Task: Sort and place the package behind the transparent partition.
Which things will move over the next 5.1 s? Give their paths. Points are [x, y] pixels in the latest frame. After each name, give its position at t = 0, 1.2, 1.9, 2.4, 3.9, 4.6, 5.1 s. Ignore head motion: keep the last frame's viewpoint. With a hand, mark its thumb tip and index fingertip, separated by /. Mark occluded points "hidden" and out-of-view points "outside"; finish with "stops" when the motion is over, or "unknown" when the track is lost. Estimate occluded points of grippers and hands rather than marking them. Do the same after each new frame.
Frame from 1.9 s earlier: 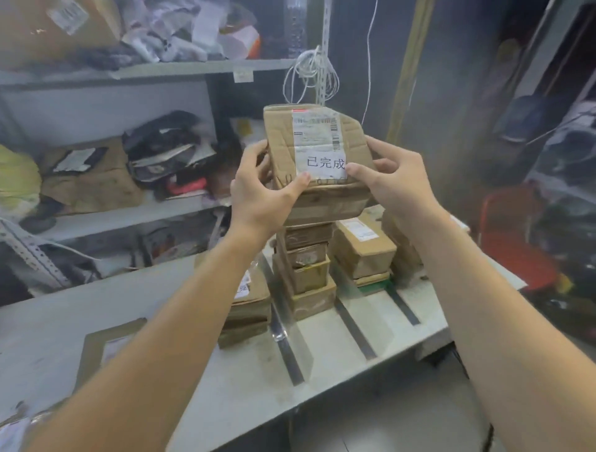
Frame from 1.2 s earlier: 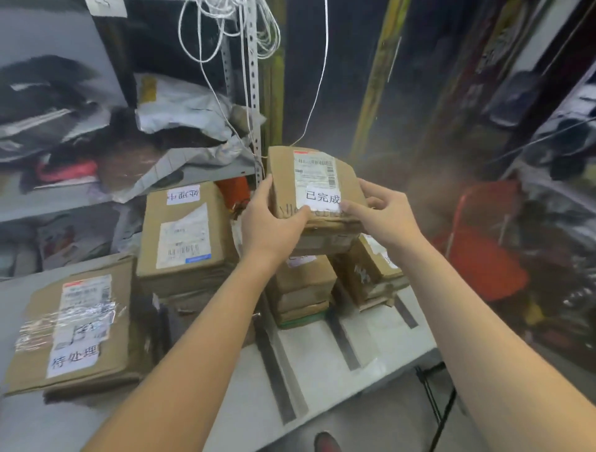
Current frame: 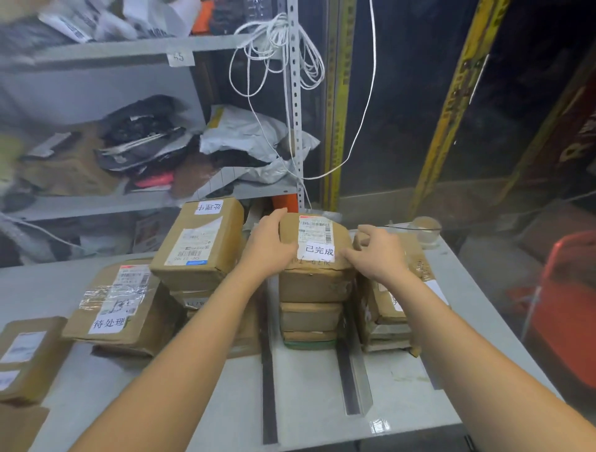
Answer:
medium cardboard box labeled 待处理: [28, 359] [28, 359] [28, 359] [30, 358] [103, 273] [124, 281] [99, 285]
left hand: [298, 240]/[287, 206] outside outside outside [38, 302]/[47, 271] [51, 302]/[64, 275] outside/[11, 271]
right hand: [342, 246]/[357, 225] [17, 276]/[31, 239] outside/[20, 302] outside/[35, 344] [40, 300]/[100, 270] [82, 302]/[128, 274] [27, 298]/[67, 265]

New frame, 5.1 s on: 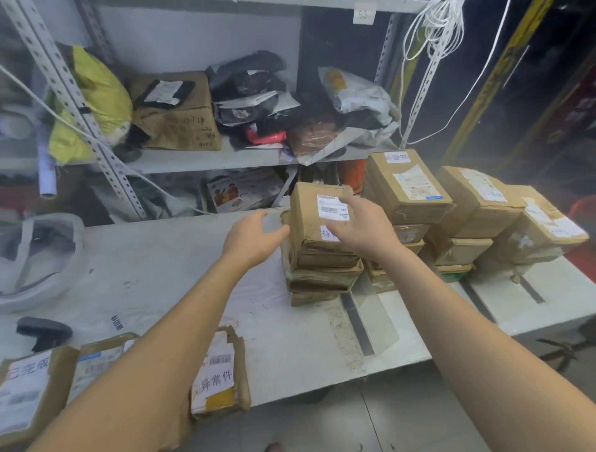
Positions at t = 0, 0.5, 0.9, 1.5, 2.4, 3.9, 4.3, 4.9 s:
clear-taped box labeled 已完成: [150, 382] [150, 382] [150, 382] [148, 390] [152, 379] [591, 331] [542, 300] [500, 296]
yellow-taped box labeled 异常件: [220, 375] [220, 375] [220, 375] [218, 362] [236, 354] outside outside [546, 299]
left hand: [287, 223]/[265, 206] [174, 321]/[157, 284] [148, 432]/[121, 400] [178, 439]/[111, 419] [169, 435]/[115, 406] outside/[571, 340] [592, 328]/[535, 308] [541, 320]/[499, 308]
right hand: [327, 222]/[339, 196] [270, 306]/[270, 264] [227, 410]/[230, 349] [181, 432]/[221, 364] [205, 408]/[243, 370] outside outside [566, 317]/[573, 303]

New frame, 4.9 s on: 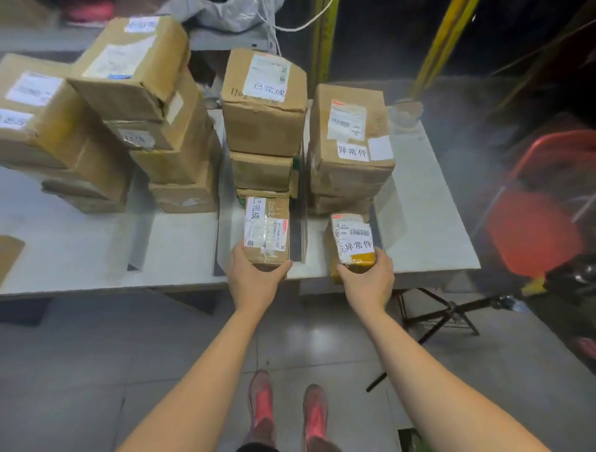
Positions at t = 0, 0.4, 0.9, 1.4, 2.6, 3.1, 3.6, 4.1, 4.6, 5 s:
clear-taped box labeled 已完成: [265, 228] [267, 228] [267, 249] stops
small cardboard box labeled 已完成: outside outside outside outside outside outside outside outside outside [50, 206]
tall cardboard box labeled 异常件: outside outside outside outside outside outside outside outside [2, 236] [203, 245]
left hand: [291, 260]/[254, 241] [288, 259]/[256, 233] [180, 240]/[140, 200] outside outside outside outside outside outside [31, 268]/[5, 196]
right hand: [338, 264]/[366, 249] [330, 264]/[361, 241] [251, 239]/[264, 197] [71, 250]/[74, 202] outside outside outside outside outside [67, 307]/[141, 285]

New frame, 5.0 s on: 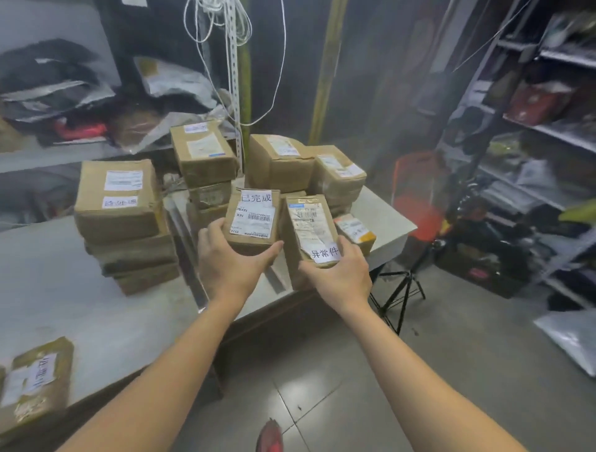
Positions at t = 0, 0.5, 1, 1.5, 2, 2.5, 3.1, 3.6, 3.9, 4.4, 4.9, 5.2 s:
small cardboard box labeled 已完成: [252, 218] [312, 207] [316, 213] [315, 213] [310, 220] stops
tall cardboard box labeled 异常件: [310, 236] [366, 216] [360, 213] stops
small box with red-marked 待处理 label: outside outside outside outside outside outside outside outside outside outside [12, 323] [117, 285]
small yellow-taped box labeled 处理中: [37, 380] [37, 380] [37, 380] [37, 380] [37, 380] [37, 380] [37, 380] [37, 380] [36, 375] [30, 371] [98, 300] [193, 269]
left hand: [281, 241]/[228, 218] [336, 217]/[295, 211] [343, 219]/[305, 215] [342, 213]/[301, 212] [282, 215]/[251, 197] [83, 296]/[25, 271] outside outside outside outside [19, 345]/outside [146, 302]/[81, 293]
right hand: [302, 260]/[328, 238] [370, 221]/[387, 210] [377, 220]/[384, 208] [373, 212]/[380, 191] [317, 207]/[306, 184] [176, 242]/[162, 218] [10, 330]/[1, 304] [13, 366]/[28, 328] outside/[46, 354] outside/[34, 375] [51, 335]/[105, 295] [171, 293]/[201, 268]

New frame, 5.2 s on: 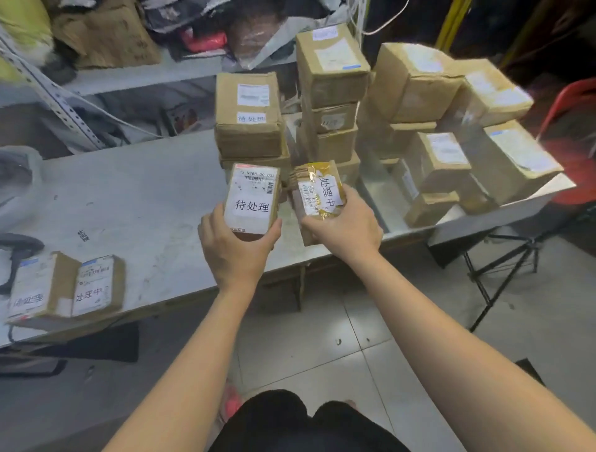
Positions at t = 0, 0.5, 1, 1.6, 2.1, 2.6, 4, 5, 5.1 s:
small box with red-marked 待处理 label: [251, 199] [274, 210] [269, 219] [269, 224] stops
small yellow-taped box labeled 处理中: [318, 196] [356, 194] [345, 207] stops
small box with blue-marked 待处理 label: [42, 289] [42, 289] [42, 289] [42, 289] [42, 289] [42, 289] [42, 282] [195, 225] [217, 218]
small box with blue-marked 处理中 label: [98, 285] [98, 285] [98, 285] [98, 285] [98, 285] [98, 285] [92, 276] [279, 221] [312, 211]
left hand: [280, 219]/[227, 201] [301, 221]/[258, 215] [296, 224]/[257, 226] [274, 220]/[236, 209] [179, 286]/[141, 264] [11, 340]/outside [26, 307]/outside [199, 254]/[162, 240] [228, 245]/[189, 233]
right hand: [303, 215]/[328, 195] [350, 207]/[367, 192] [333, 215]/[349, 205] [333, 193]/[341, 175] [260, 230]/[250, 199] [128, 273]/[123, 240] [49, 300]/[94, 283] [252, 232]/[285, 230] [289, 221]/[318, 221]

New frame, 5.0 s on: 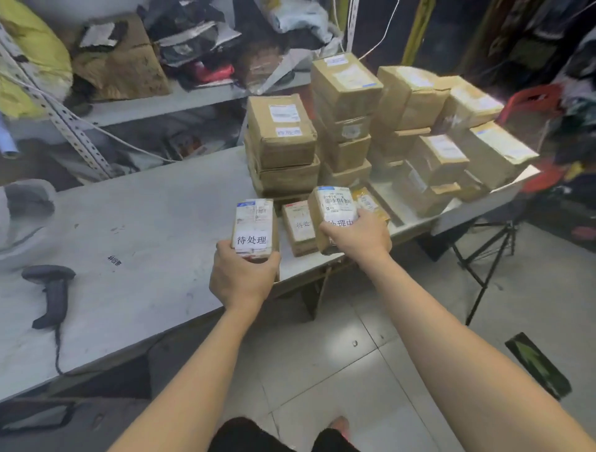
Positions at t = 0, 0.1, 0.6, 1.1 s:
small box with blue-marked 待处理 label: [254, 227] [274, 219] [302, 201] [305, 198]
small box with blue-marked 处理中 label: [332, 214] [359, 204] [381, 179] [370, 196]
left hand: [275, 248]/[236, 241] [299, 237]/[260, 232] [326, 212]/[293, 211] [333, 210]/[301, 207]
right hand: [321, 223]/[341, 221] [350, 210]/[367, 211] [373, 181]/[387, 184] [363, 202]/[380, 198]

